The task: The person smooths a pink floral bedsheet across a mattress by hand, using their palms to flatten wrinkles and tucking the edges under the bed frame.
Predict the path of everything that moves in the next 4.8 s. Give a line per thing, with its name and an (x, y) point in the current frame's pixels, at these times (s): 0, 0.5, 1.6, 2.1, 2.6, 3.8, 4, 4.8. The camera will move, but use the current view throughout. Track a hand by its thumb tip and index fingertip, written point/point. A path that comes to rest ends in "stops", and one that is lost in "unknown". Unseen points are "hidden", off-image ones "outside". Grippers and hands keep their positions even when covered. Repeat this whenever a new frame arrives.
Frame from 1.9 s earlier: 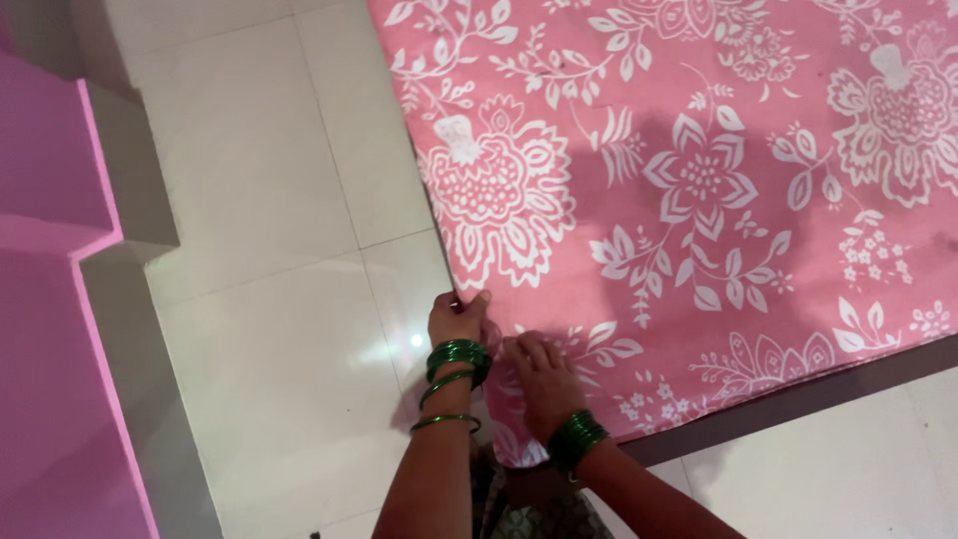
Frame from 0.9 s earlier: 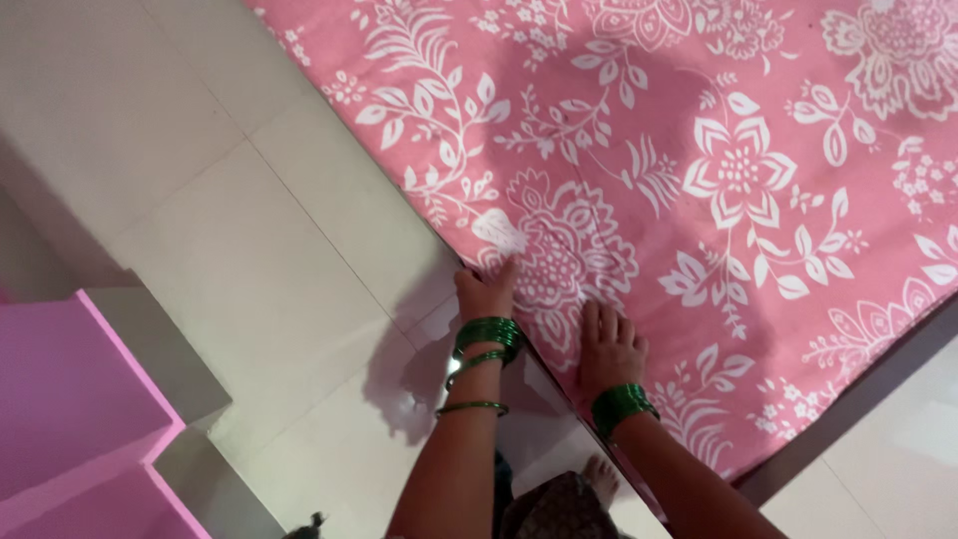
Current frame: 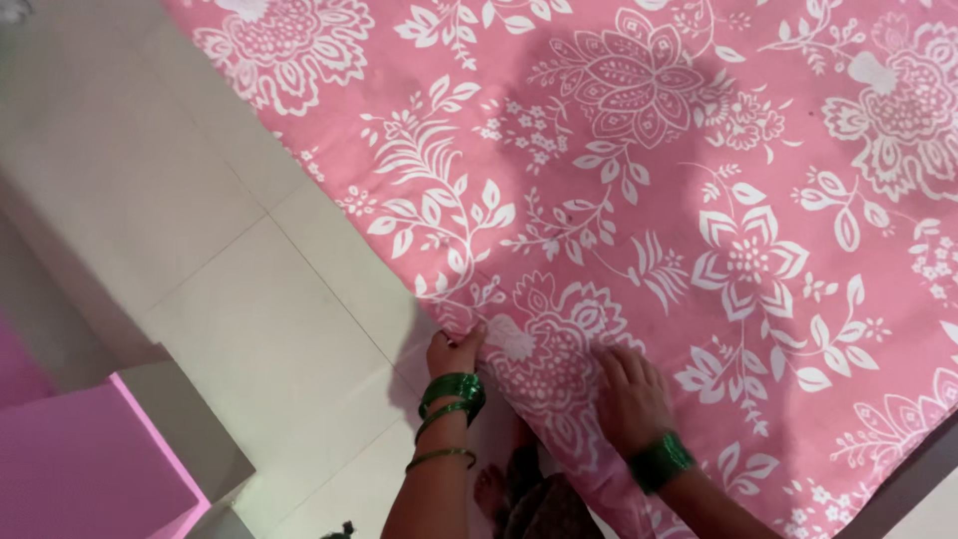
pink floral bedsheet: (644, 217) (627, 223) (556, 264) (571, 290) (580, 291) (596, 303) (598, 305) (588, 293)
left hand: (483, 328)/(466, 335) (454, 314)/(414, 301) (507, 262)/(502, 219) (533, 291)/(529, 237) (553, 462)/(619, 432) outside outside outside
right hand: (604, 389)/(600, 347) (485, 426)/(476, 371) (522, 337)/(551, 301) (500, 411)/(526, 366) (578, 494)/(629, 447) outside outside outside

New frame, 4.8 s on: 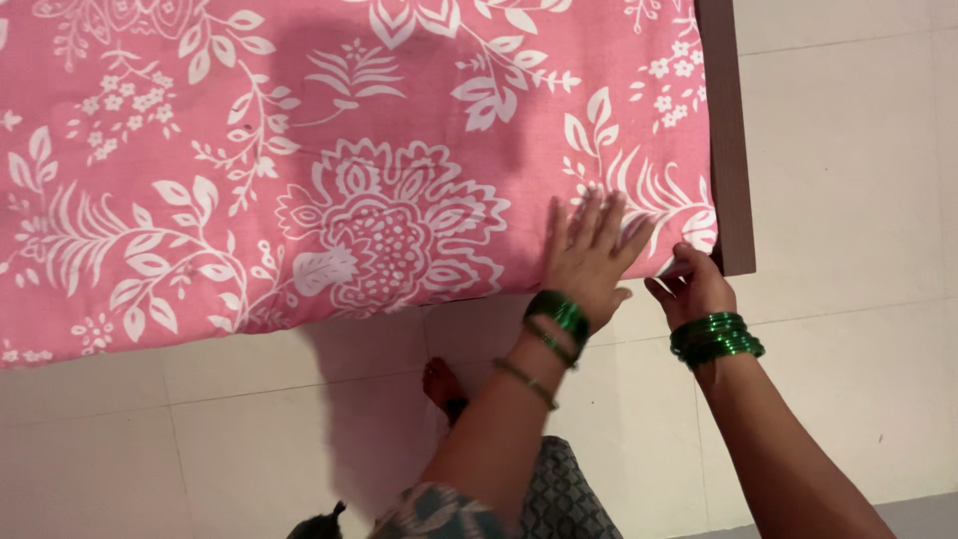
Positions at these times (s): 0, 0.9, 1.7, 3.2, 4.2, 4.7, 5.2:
pink floral bedsheet: (359, 157) (315, 160) (316, 162) (301, 135) (337, 148) (304, 198) (239, 183)
left hand: (622, 288)/(647, 215) (465, 309)/(452, 226) (436, 317)/(404, 231) (383, 311)/(352, 240) (367, 263)/(354, 247) (380, 324)/(353, 276) (413, 306)/(381, 216)
right hand: (683, 248)/(682, 251) (517, 297)/(509, 269) (445, 309)/(440, 242) (445, 304)/(444, 241) (422, 313)/(452, 255) (441, 300)/(445, 256) (422, 277)/(410, 227)

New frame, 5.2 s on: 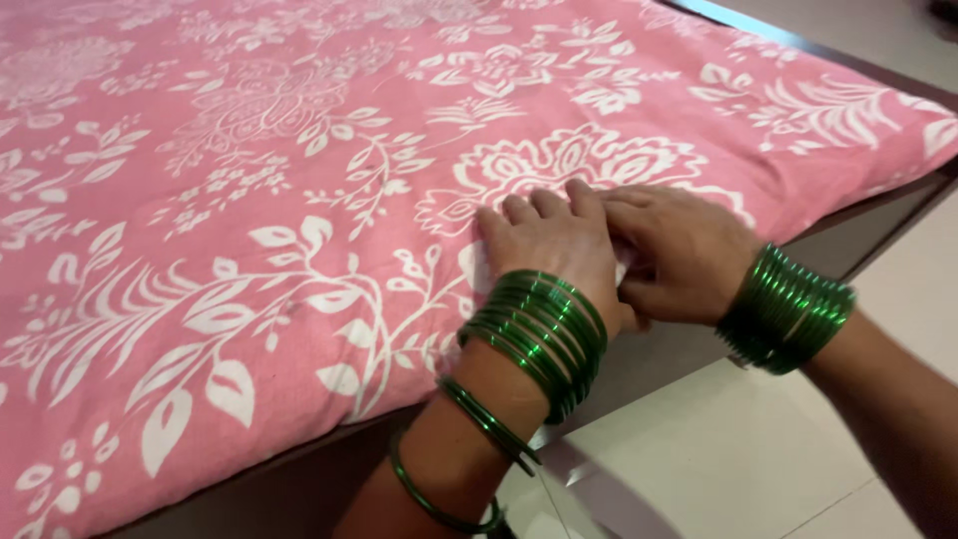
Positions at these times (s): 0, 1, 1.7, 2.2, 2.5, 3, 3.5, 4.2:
pink floral bedsheet: (374, 187) (394, 139) (425, 145) (407, 124) (421, 104) (445, 104) (434, 115) (400, 117)
left hand: (635, 321)/(563, 174) (642, 268)/(645, 159) (653, 251)/(678, 157) (671, 266)/(672, 192) (778, 258)/(765, 122) (818, 251)/(778, 135) (786, 211)/(801, 139) (808, 235)/(811, 141)
right hand: (622, 289)/(588, 215) (671, 320)/(646, 282) (694, 289)/(677, 259) (763, 250)/(751, 241) (770, 258)/(754, 239) (843, 234)/(814, 206) (860, 209)/(844, 201) (886, 191)/(890, 190)

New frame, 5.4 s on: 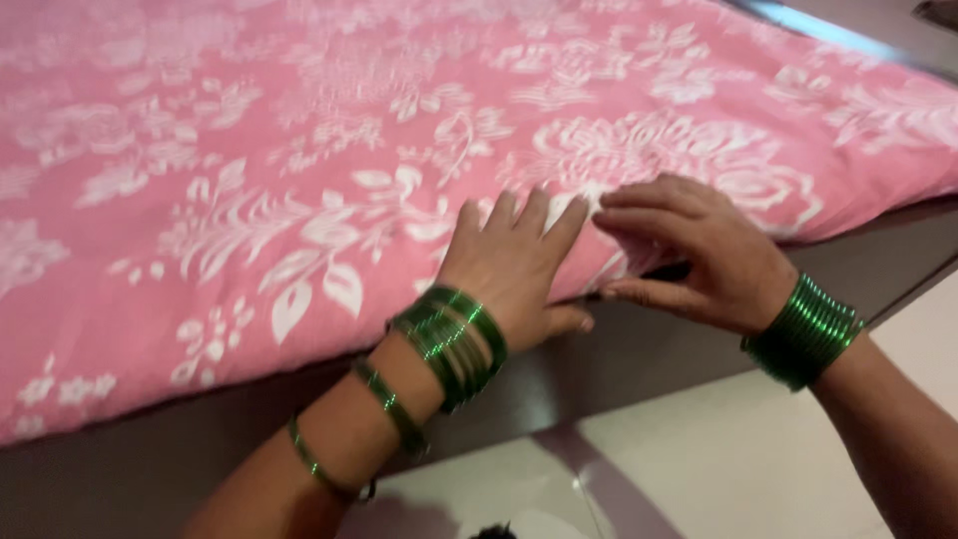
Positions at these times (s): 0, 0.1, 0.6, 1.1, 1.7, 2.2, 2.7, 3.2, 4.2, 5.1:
pink floral bedsheet: (404, 157) (393, 169) (354, 182) (284, 193) (188, 161) (121, 153) (126, 142) (180, 126) (89, 133) (165, 123)
left hand: (583, 330)/(574, 199) (596, 319)/(574, 198) (606, 309)/(582, 200) (608, 290)/(573, 225) (352, 372)/(322, 230) (350, 373)/(310, 248) (350, 375)/(307, 259) (345, 382)/(310, 275) (263, 401)/(242, 250) (469, 339)/(474, 201)
right hand: (618, 291)/(606, 219) (607, 297)/(595, 225) (600, 253)/(615, 226) (576, 170)/(592, 209) (463, 263)/(474, 204) (397, 310)/(412, 225) (346, 353)/(334, 237) (504, 226)/(487, 175) (371, 321)/(331, 267) (543, 364)/(492, 314)

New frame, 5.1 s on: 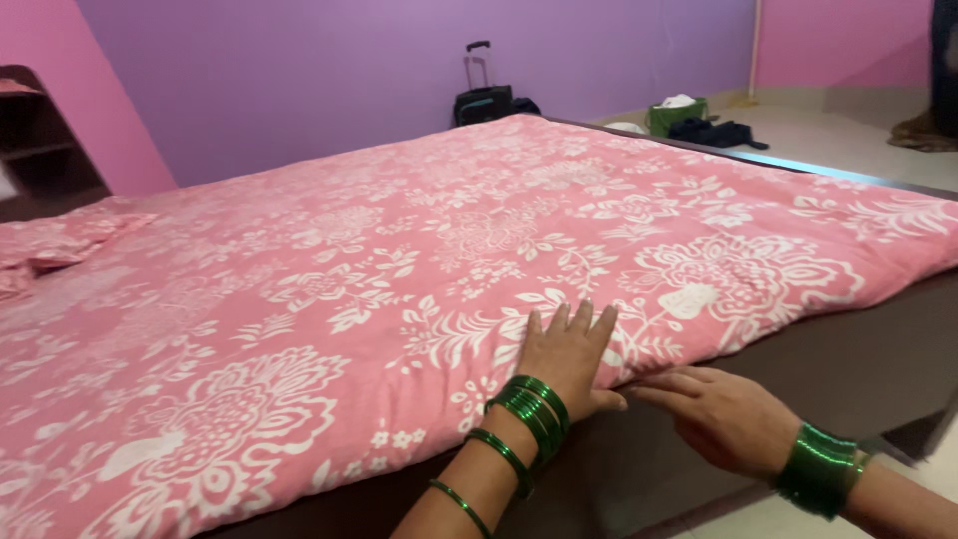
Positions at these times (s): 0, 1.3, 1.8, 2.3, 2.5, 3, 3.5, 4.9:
pink floral bedsheet: (404, 277) (399, 285) (389, 281) (393, 285) (397, 285) (399, 278) (395, 285) (331, 300)
left hand: (621, 409)/(607, 305) (634, 409)/(605, 303) (579, 428)/(551, 326) (552, 399)/(553, 314) (542, 390)/(551, 315) (550, 376)/(556, 317) (559, 389)/(551, 324) (336, 451)/(315, 396)
right hand: (683, 428)/(633, 389) (686, 417)/(642, 392) (636, 427)/(587, 398) (611, 432)/(567, 403) (605, 432)/(570, 408) (557, 440)/(559, 415) (565, 436)/(567, 419) (406, 427)/(387, 380)

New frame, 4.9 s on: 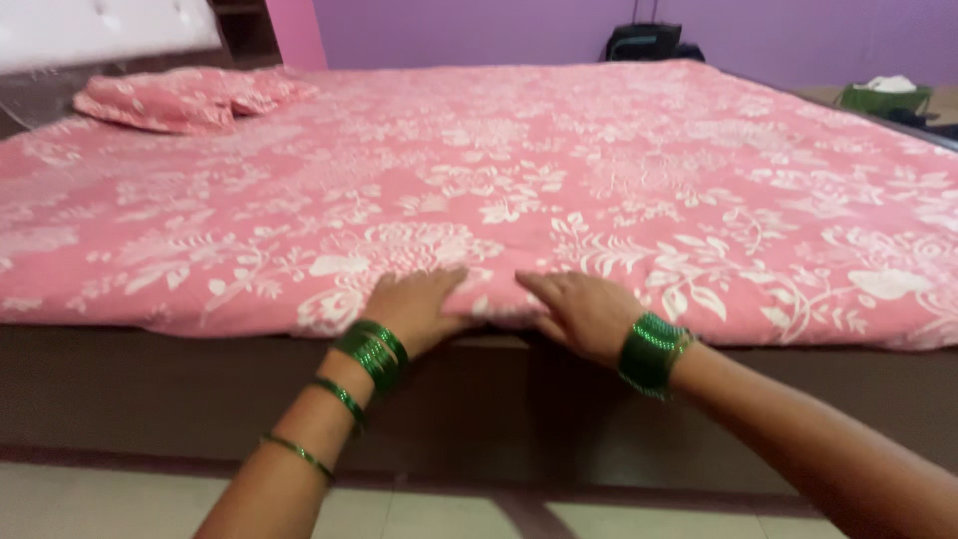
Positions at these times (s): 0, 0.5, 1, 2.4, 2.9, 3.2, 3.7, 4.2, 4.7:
pink floral bedsheet: (501, 187) (500, 196) (500, 192) (481, 189) (472, 190) (475, 192) (467, 192) (460, 200) (461, 199)
left hand: (475, 318)/(463, 269) (459, 330)/(463, 274) (457, 296)/(460, 252) (505, 312)/(479, 242) (460, 318)/(442, 270) (422, 277)/(397, 233) (398, 285)/(369, 254) stops
right hand: (537, 320)/(527, 275) (540, 321)/(500, 277) (478, 364)/(474, 315) (520, 360)/(522, 342) (550, 324)/(534, 276) (472, 285)/(459, 244) (460, 353)/(430, 311) (463, 352)/(446, 292) (548, 284)/(551, 247)

